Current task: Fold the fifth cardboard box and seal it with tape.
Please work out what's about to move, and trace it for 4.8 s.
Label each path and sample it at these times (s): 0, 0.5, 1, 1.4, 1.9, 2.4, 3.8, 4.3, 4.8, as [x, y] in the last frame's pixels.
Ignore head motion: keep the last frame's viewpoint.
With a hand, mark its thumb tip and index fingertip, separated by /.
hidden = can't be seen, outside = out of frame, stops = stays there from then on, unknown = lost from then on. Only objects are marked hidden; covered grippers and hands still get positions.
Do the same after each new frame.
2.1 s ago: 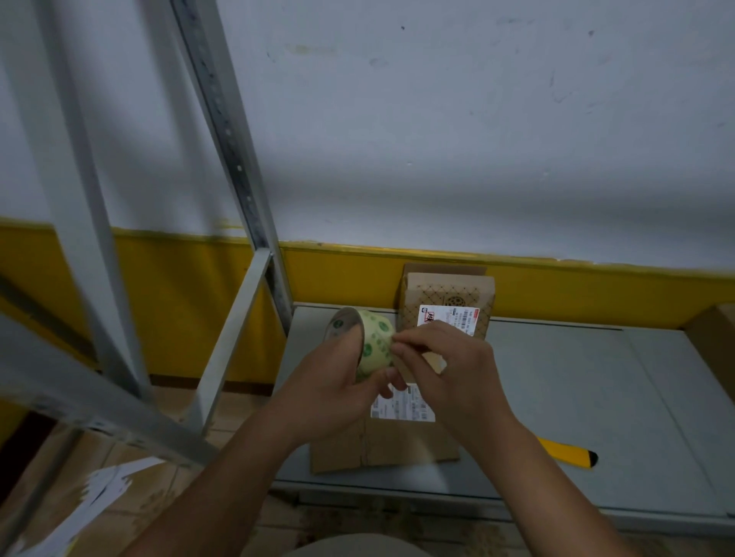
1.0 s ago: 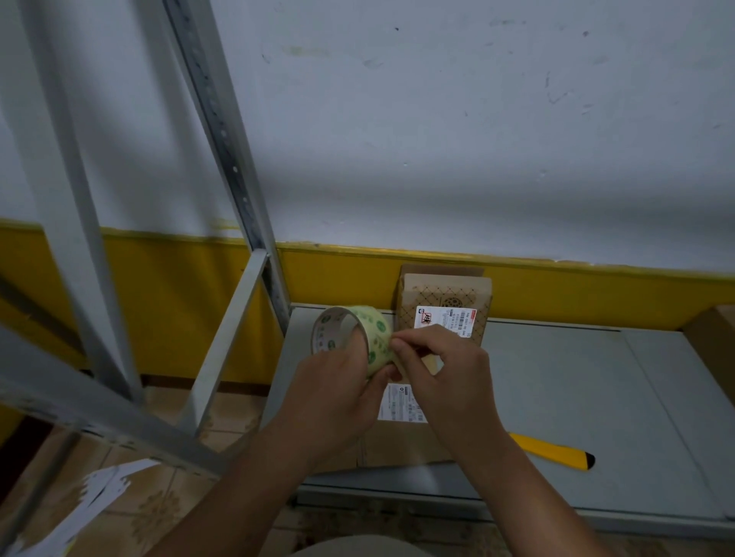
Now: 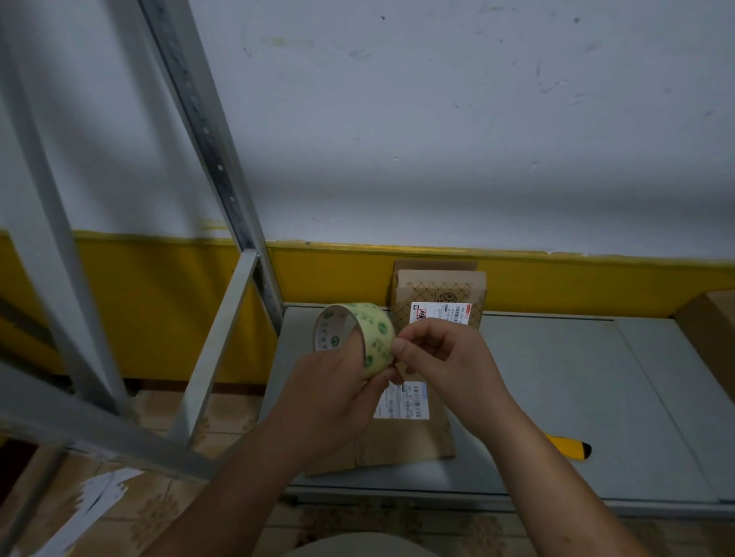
roll of clear tape with green print: [355, 336] [355, 343] [348, 343] [349, 342] [348, 331] [346, 328] [374, 374] [379, 380] [374, 372]
left hand: [397, 369]/[383, 330] [399, 377]/[385, 337] [388, 380]/[383, 350] [386, 377]/[386, 355] [389, 365]/[382, 351] [384, 365]/[386, 351] [383, 365]/[382, 382] [388, 362]/[389, 386] [386, 360]/[390, 372]
right hand: [395, 347]/[395, 348] [399, 347]/[398, 347] [382, 351]/[374, 339] [382, 342]/[375, 341] [381, 333]/[376, 330] [381, 328]/[377, 327] [392, 335]/[393, 348] [396, 341]/[396, 359] [393, 341]/[394, 341]

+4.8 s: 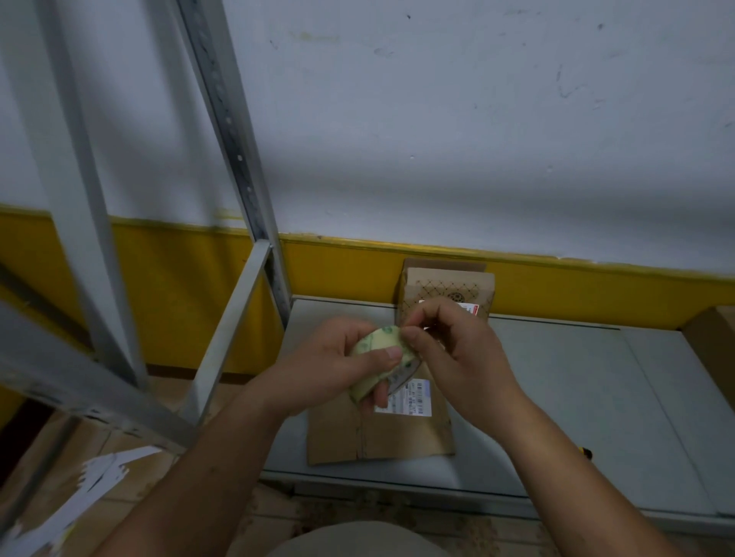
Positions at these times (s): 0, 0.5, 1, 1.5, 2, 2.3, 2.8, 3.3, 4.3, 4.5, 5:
roll of clear tape with green print: [385, 362] [385, 351] [363, 347] [349, 370] [331, 365] [320, 339] hidden hidden [395, 301] [393, 294] [386, 290]
small patterned cardboard box: [446, 294] [446, 294] [446, 294] [446, 294] [446, 294] [446, 294] [446, 294] [446, 294] [456, 311] [452, 312] [449, 313]
left hand: [397, 350]/[400, 363] [384, 344]/[389, 367] [387, 358]/[368, 372] [374, 364]/[358, 385] [351, 349]/[339, 375] [352, 331]/[304, 354] [402, 302]/[394, 297] [428, 288]/[421, 272] [429, 291]/[414, 294] [423, 285]/[405, 289] [425, 288]/[410, 289]
right hand: [404, 333]/[406, 332] [432, 317]/[429, 319] [440, 319]/[431, 318] [448, 328]/[449, 317] [471, 311]/[470, 302] [467, 300]/[470, 293] [496, 288]/[499, 284] [506, 282]/[510, 277] [518, 288]/[522, 284] [511, 288]/[514, 286] [495, 299]/[497, 301]

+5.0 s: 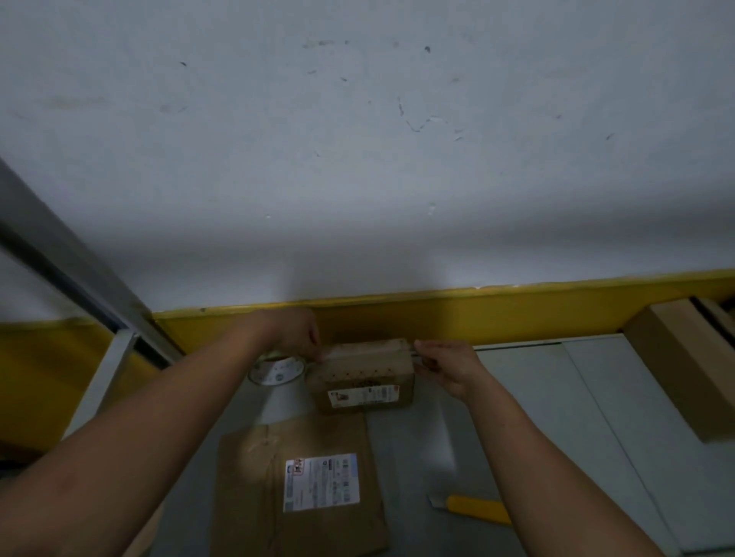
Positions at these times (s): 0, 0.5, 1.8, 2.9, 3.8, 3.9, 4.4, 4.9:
roll of clear tape with green print: [278, 369] [282, 366] [287, 372] [275, 375] [260, 402] [266, 402] [305, 433] [320, 404]
small patterned cardboard box: [363, 374] [363, 374] [366, 374] [355, 375] [354, 377] [354, 378] [389, 371] [387, 376]
left hand: [327, 354]/[307, 360] [330, 351]/[319, 355] [333, 356]/[303, 342] [305, 350]/[270, 360] [300, 374]/[261, 380] [306, 373]/[270, 382] [329, 391]/[320, 378] [338, 398]/[340, 351]
right hand: [413, 349]/[415, 351] [411, 347]/[414, 348] [407, 336]/[411, 342] [371, 333]/[384, 340] [371, 335]/[382, 343] [371, 336]/[381, 347] [401, 321]/[406, 344] [394, 322]/[407, 341]

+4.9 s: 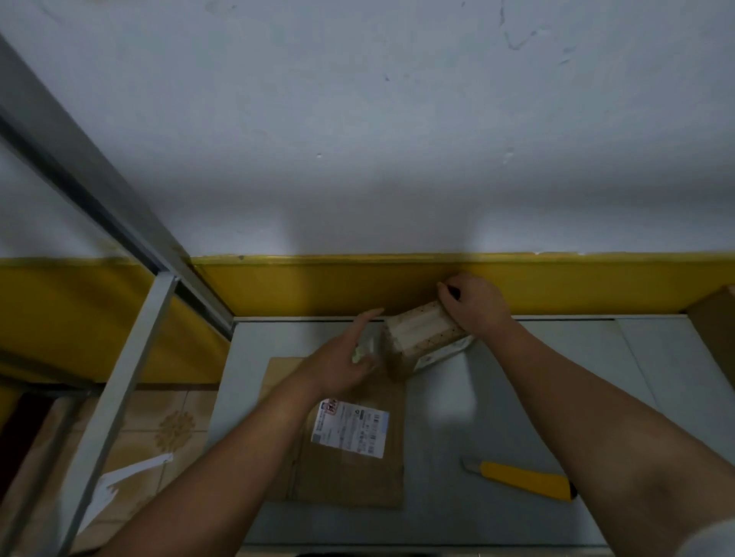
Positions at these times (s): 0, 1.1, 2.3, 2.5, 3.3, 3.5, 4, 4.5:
roll of clear tape with green print: [359, 362] [355, 381] [349, 383] [348, 384] [345, 384] [346, 384] [343, 382] [332, 385]
small patterned cardboard box: [427, 339] [432, 338] [425, 325] [430, 325] [439, 319] [430, 330] [430, 331] [442, 319]
yellow utility knife: [521, 479] [499, 475] [383, 361] [384, 359] [372, 355] [392, 391] [461, 440] [439, 443]
left hand: [379, 358]/[382, 310] [380, 368]/[394, 318] [379, 357]/[389, 309] [375, 361]/[389, 315] [374, 361]/[392, 321] [373, 366]/[393, 317] [367, 369]/[387, 314] [363, 378]/[391, 319]
right hand: [440, 284]/[451, 305] [497, 488]/[506, 478] [393, 370]/[391, 373] [396, 371]/[394, 377] [390, 361]/[398, 361] [408, 396]/[407, 402] [472, 472]/[469, 437] [383, 334]/[392, 311]

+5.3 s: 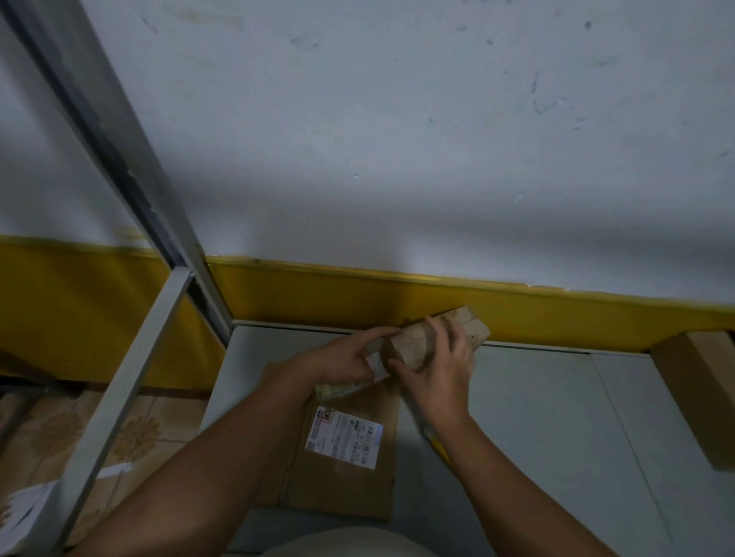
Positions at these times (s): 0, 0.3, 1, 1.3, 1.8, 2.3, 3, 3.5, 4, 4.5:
roll of clear tape with green print: [342, 386] [353, 399] [321, 446] [308, 448] [291, 438] [331, 401] [336, 422] [309, 421] [292, 405] [269, 396]
small patterned cardboard box: [435, 341] [447, 352] [380, 361] [367, 348] stops
left hand: [372, 376]/[397, 331] [387, 392]/[409, 339] [355, 436]/[367, 367] [345, 435]/[358, 373] [332, 422]/[329, 358] [369, 407]/[367, 329] [361, 440]/[353, 435] [349, 414]/[313, 444] [321, 392]/[276, 416] [317, 370]/[275, 378]
right hand: [393, 358]/[427, 320] [405, 369]/[463, 335] [383, 388]/[397, 352] [371, 388]/[375, 356] [358, 391]/[369, 348] [351, 390]/[350, 385] [371, 390]/[368, 392] [402, 386]/[396, 391] [414, 377]/[408, 381] [396, 375]/[390, 380]

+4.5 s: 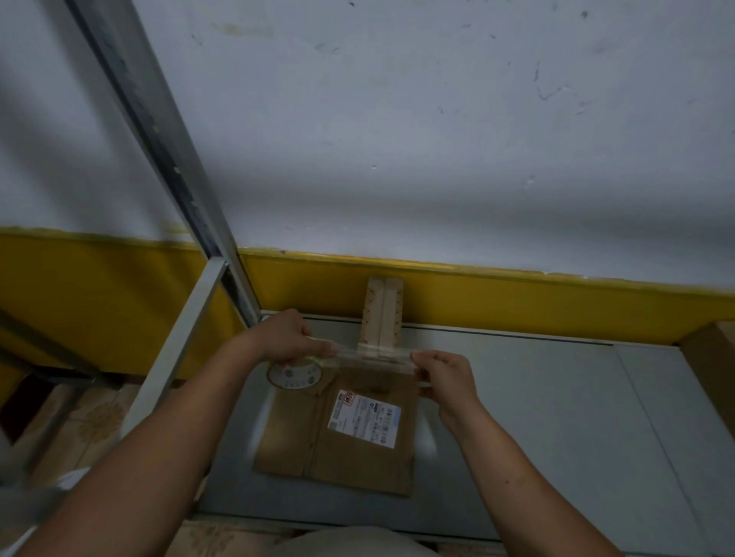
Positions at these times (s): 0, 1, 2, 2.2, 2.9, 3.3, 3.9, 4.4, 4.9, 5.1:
roll of clear tape with green print: [295, 371] [319, 383] [360, 407] [364, 408] [359, 419] [366, 410] [373, 412] [379, 417] [374, 417] [373, 416]
small patterned cardboard box: [380, 323] [373, 330] [382, 335] [383, 334] [366, 336] [374, 328] [382, 328] [385, 328] [392, 331] [392, 330]
yellow utility knife: hidden hidden [469, 446] [474, 428] [416, 398] [402, 332] [409, 316] [408, 320] [432, 315] [444, 383]
left hand: [339, 349]/[301, 355] [360, 376]/[337, 372] [389, 374]/[384, 380] [392, 376]/[383, 379] [385, 389]/[374, 399] [392, 379]/[385, 387] [399, 378]/[391, 383] [406, 382]/[388, 362] [403, 383]/[409, 338] [401, 383]/[405, 337]
right hand: [413, 356]/[408, 361] [403, 352]/[412, 353] [472, 474]/[484, 467] [476, 445]/[476, 451] [421, 404]/[419, 416] [408, 346]/[403, 345] [419, 329]/[422, 341] [418, 333]/[419, 343] [436, 330]/[434, 345] [447, 387]/[452, 405]

